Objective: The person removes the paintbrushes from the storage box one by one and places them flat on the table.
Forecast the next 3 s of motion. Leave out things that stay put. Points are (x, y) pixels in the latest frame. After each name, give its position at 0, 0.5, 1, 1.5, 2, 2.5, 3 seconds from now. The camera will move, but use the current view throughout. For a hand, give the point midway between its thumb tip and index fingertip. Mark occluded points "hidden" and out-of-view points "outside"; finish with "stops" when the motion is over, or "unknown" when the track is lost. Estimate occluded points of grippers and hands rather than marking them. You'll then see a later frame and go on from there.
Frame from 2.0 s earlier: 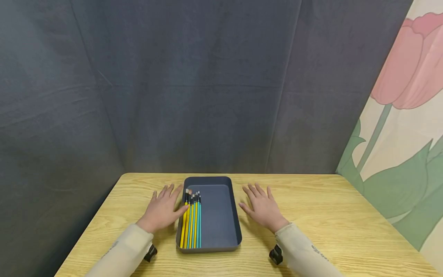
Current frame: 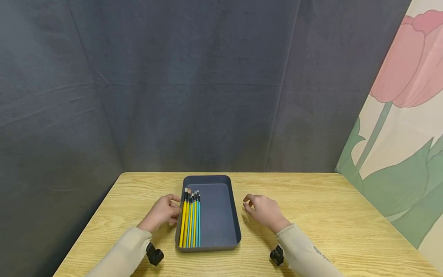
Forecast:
right hand: (249, 204) (247, 201) (235, 196) (222, 188) (216, 192) (214, 194) (207, 201)

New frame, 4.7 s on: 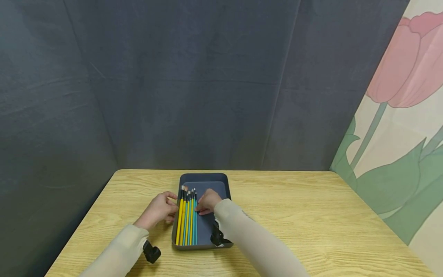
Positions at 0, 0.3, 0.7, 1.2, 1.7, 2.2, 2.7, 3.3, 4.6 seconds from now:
thin teal paintbrush: (196, 219) (196, 219) (197, 219) (197, 218) (196, 219) (198, 219) (198, 219) (198, 217) (233, 193)
right hand: (201, 207) (201, 208) (200, 208) (201, 210) (200, 209) (201, 210) (201, 209) (201, 208) (238, 180)

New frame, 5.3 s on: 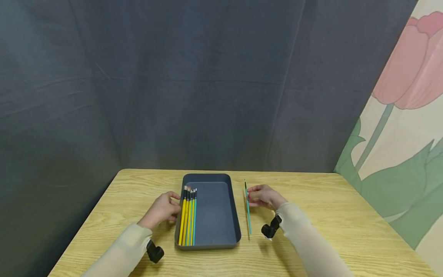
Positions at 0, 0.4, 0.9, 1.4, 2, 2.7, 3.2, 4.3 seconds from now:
thin teal paintbrush: (248, 209) (247, 211) (247, 212) (245, 211) (234, 207) stops
right hand: (252, 194) (253, 198) (253, 201) (253, 202) (253, 199) (248, 189) (226, 186) (202, 201)

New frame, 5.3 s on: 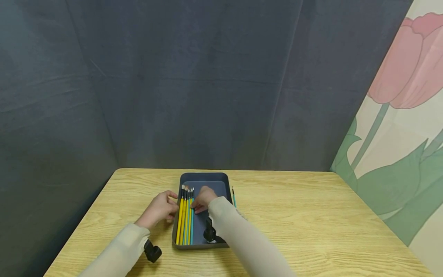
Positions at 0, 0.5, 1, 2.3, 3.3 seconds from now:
teal paintbrush with white tip: (192, 217) (193, 217) (194, 217) (194, 217) (198, 200)
right hand: (197, 205) (197, 207) (197, 207) (197, 207) (202, 188)

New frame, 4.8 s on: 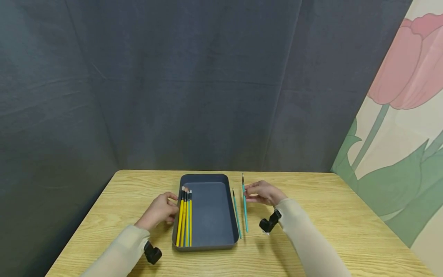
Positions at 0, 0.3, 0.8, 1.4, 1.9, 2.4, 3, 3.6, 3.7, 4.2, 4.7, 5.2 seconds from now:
teal paintbrush with white tip: (245, 203) (245, 206) (242, 210) (241, 210) (241, 210) (236, 212) (236, 212) (236, 212) (236, 212) (236, 212) (236, 212) hidden
right hand: (250, 190) (249, 194) (244, 199) (244, 200) (244, 201) (244, 200) (245, 194) (242, 185) (241, 185) (228, 182) (214, 184) (202, 192)

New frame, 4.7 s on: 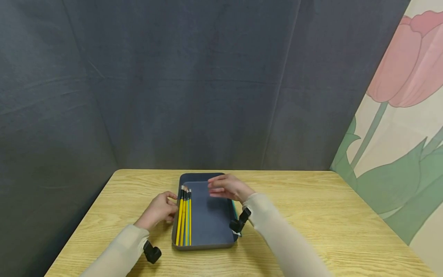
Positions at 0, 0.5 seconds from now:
right hand: (214, 183) (202, 191)

